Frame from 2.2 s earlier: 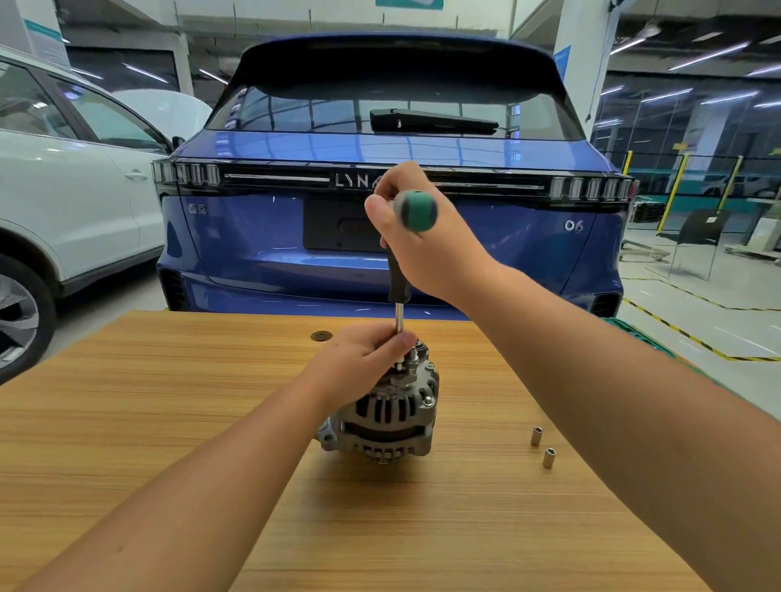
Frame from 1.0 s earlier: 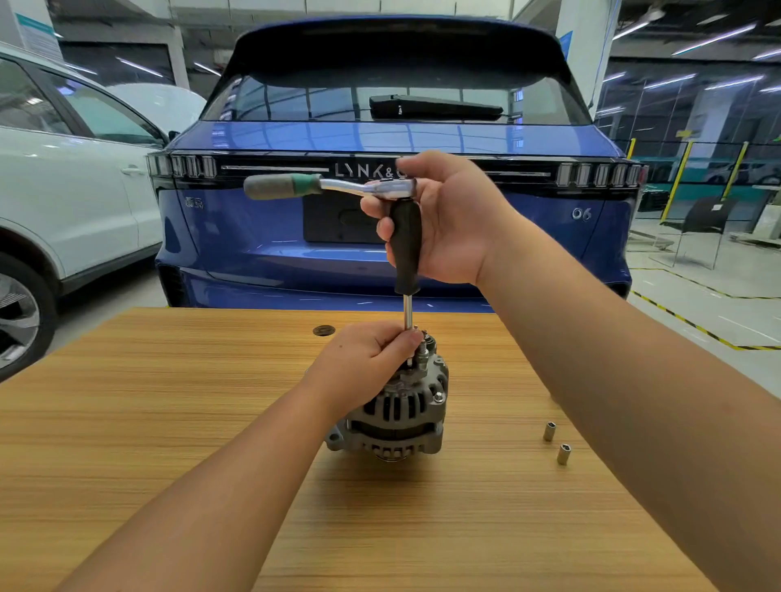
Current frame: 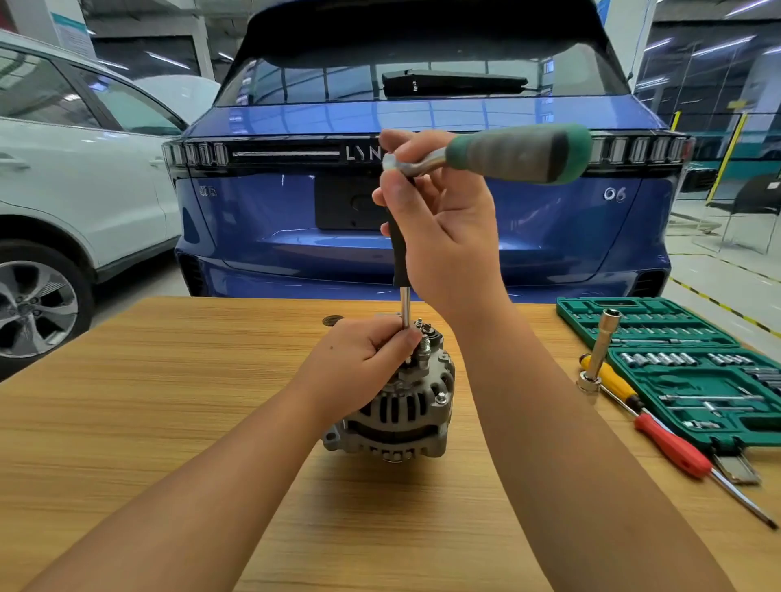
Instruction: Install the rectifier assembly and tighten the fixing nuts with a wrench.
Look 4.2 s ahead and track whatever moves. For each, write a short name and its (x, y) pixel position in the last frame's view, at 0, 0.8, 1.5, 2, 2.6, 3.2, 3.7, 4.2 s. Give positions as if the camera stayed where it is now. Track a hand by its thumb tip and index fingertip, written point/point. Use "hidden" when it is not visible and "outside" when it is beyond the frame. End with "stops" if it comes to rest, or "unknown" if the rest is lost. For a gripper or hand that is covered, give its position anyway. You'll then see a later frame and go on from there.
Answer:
green-handled ratchet wrench with black extension driver: (409, 170) (400, 166) (420, 180) (414, 186) (396, 202) (419, 191) (402, 190) (398, 214)
right hand: (392, 185)/(396, 171) (366, 159)/(387, 150) (405, 155)/(375, 167) (409, 152)/(419, 151) (386, 168)/(365, 187) (374, 154)/(379, 184) (394, 173)/(438, 156) (347, 144)/(366, 196)

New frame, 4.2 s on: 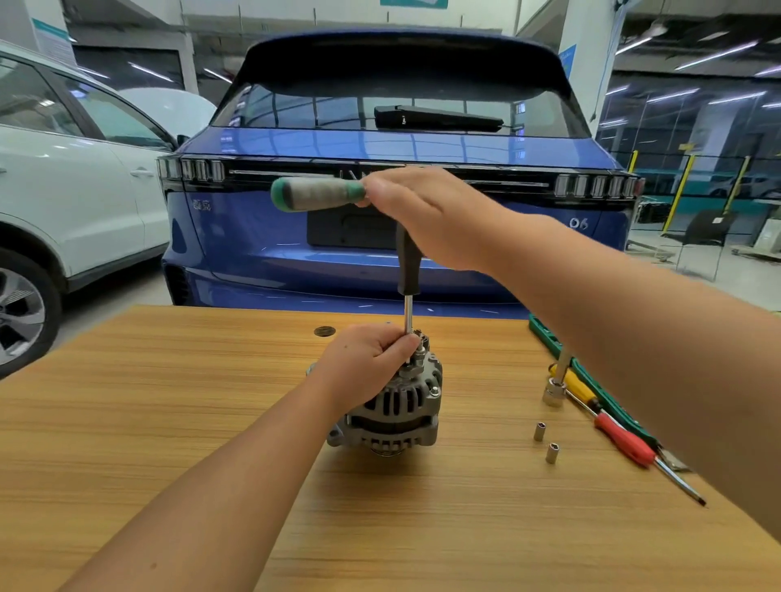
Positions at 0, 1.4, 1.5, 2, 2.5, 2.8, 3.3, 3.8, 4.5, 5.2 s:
green-handled ratchet wrench with black extension driver: (405, 237) (424, 219) (425, 220) (424, 209) (402, 225) (401, 227) (399, 224) (406, 209) (410, 215) (411, 220)
left hand: (415, 334)/(410, 366) (415, 336)/(407, 366) (415, 336)/(410, 364) (413, 335)/(398, 367) (413, 333)/(405, 363) (415, 335)/(409, 364) (413, 335)/(406, 356) (415, 331)/(409, 358) (416, 335)/(413, 358) (379, 292)/(406, 324)
right hand: (369, 182)/(379, 221) (430, 204)/(422, 185) (428, 197)/(423, 186) (407, 205)/(401, 200) (413, 200)/(372, 209) (412, 186)/(367, 192) (374, 180)/(372, 202) (439, 154)/(392, 193) (410, 172)/(403, 202) (415, 166)/(396, 204)

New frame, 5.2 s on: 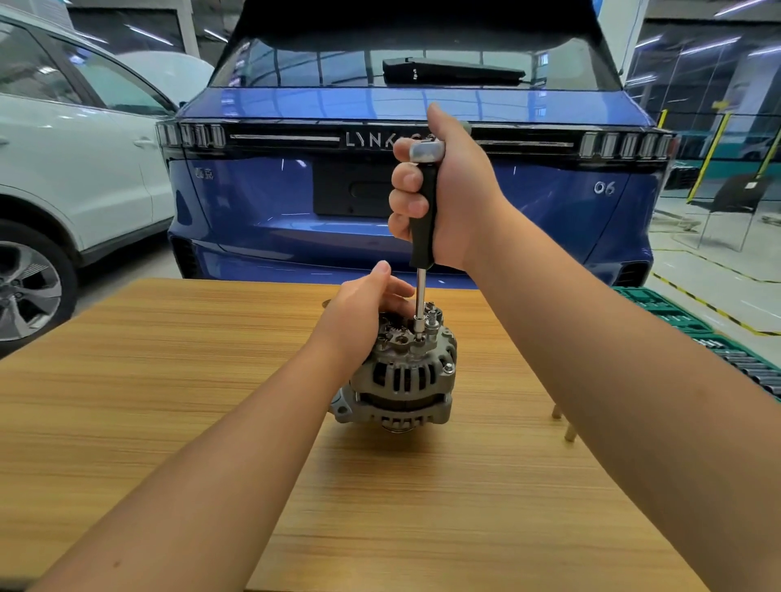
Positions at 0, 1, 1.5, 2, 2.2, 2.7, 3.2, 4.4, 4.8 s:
green-handled ratchet wrench with black extension driver: (425, 177) (411, 179) (429, 175) (422, 168) (428, 182) (458, 160) (439, 164) (478, 164) (442, 172)
left hand: (388, 260)/(418, 296) (442, 308)/(441, 309) (442, 309)/(438, 318) (438, 310)/(436, 322) stops
right hand: (429, 114)/(408, 158) (387, 144)/(387, 171) (421, 145)/(410, 145) (482, 146)/(411, 122) (413, 140)/(407, 144) (435, 181)/(444, 144) (463, 144)/(425, 146) (445, 150)/(440, 174) (427, 176)/(438, 118)

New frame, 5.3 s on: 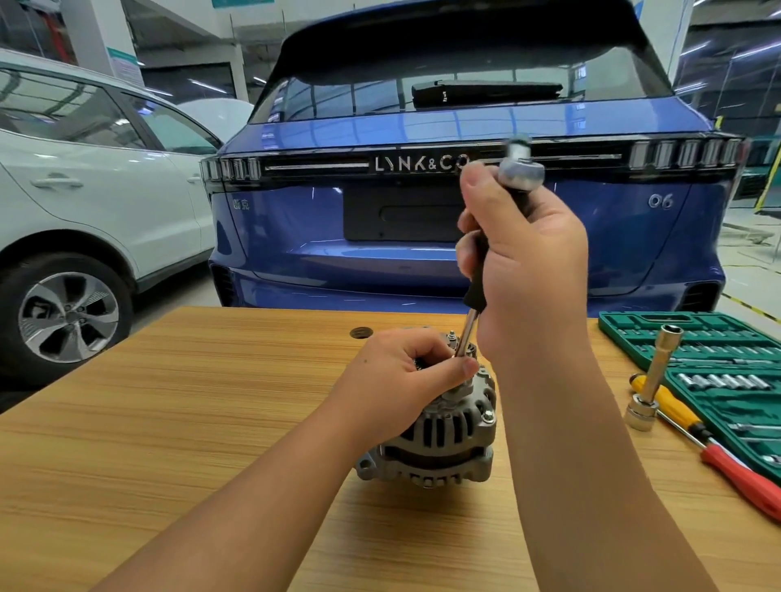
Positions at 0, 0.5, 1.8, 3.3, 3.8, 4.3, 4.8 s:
green-handled ratchet wrench with black extension driver: (517, 186) (490, 190) (482, 211) (491, 185) (533, 183) (498, 179) (529, 181)
right hand: (467, 180)/(468, 192) (507, 192)/(482, 141) (496, 160)/(474, 173) (490, 200)/(481, 132) (492, 167)/(484, 189) (469, 196)/(482, 132) (484, 168)/(473, 190)

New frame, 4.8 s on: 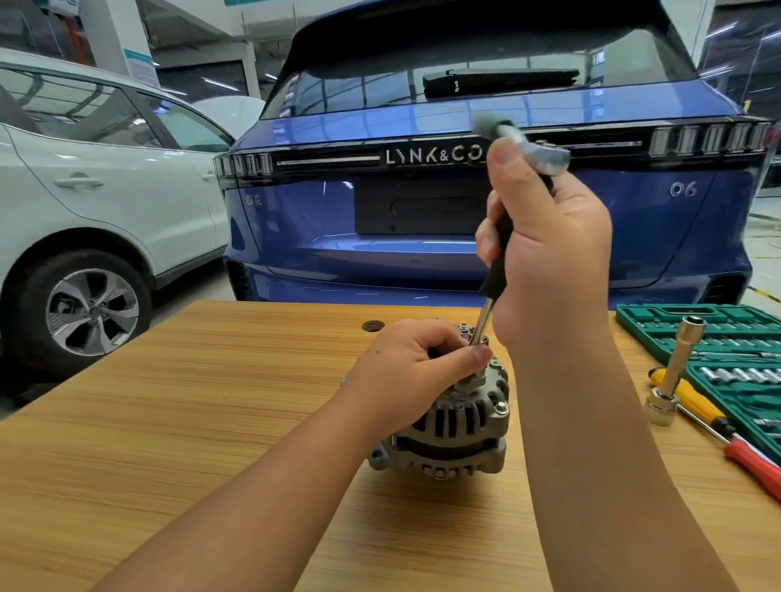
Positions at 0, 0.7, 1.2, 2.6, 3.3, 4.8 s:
green-handled ratchet wrench with black extension driver: (543, 165) (499, 169) (517, 161) (500, 169) (528, 163) (496, 173)
right hand: (496, 152)/(485, 175) (551, 150)/(483, 129) (473, 180)/(494, 129) (507, 187)/(492, 124) (482, 172)/(509, 113) (556, 155)/(469, 127)

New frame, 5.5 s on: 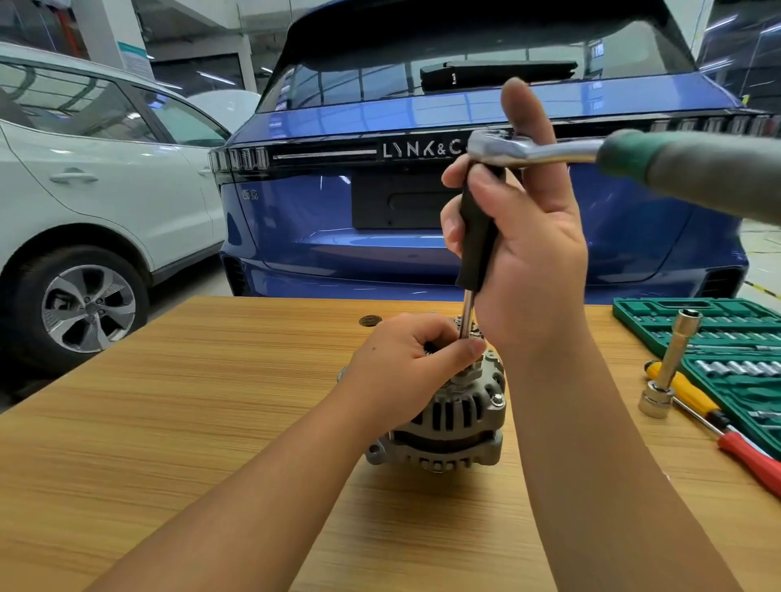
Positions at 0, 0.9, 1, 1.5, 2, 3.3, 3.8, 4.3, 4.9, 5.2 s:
green-handled ratchet wrench with black extension driver: (495, 155) (501, 153) (502, 160) (532, 151) (502, 158) (498, 165) (494, 150) (491, 169) (512, 154) (490, 166)
left hand: (480, 336)/(472, 357) (480, 334)/(473, 357) (481, 335)/(473, 357) (484, 335)/(471, 360) (484, 334)/(474, 357) (487, 332)/(478, 344) (479, 331)/(469, 357) (484, 332)/(473, 357) (484, 331)/(469, 357) (483, 333)/(476, 342)
right hand: (477, 173)/(489, 102) (467, 172)/(483, 113) (505, 172)/(483, 116) (485, 155)/(487, 155) (552, 150)/(479, 122) (508, 134)/(472, 161) (466, 168)/(486, 109) (502, 142)/(478, 153) (497, 171)/(489, 120) (525, 124)/(470, 151)

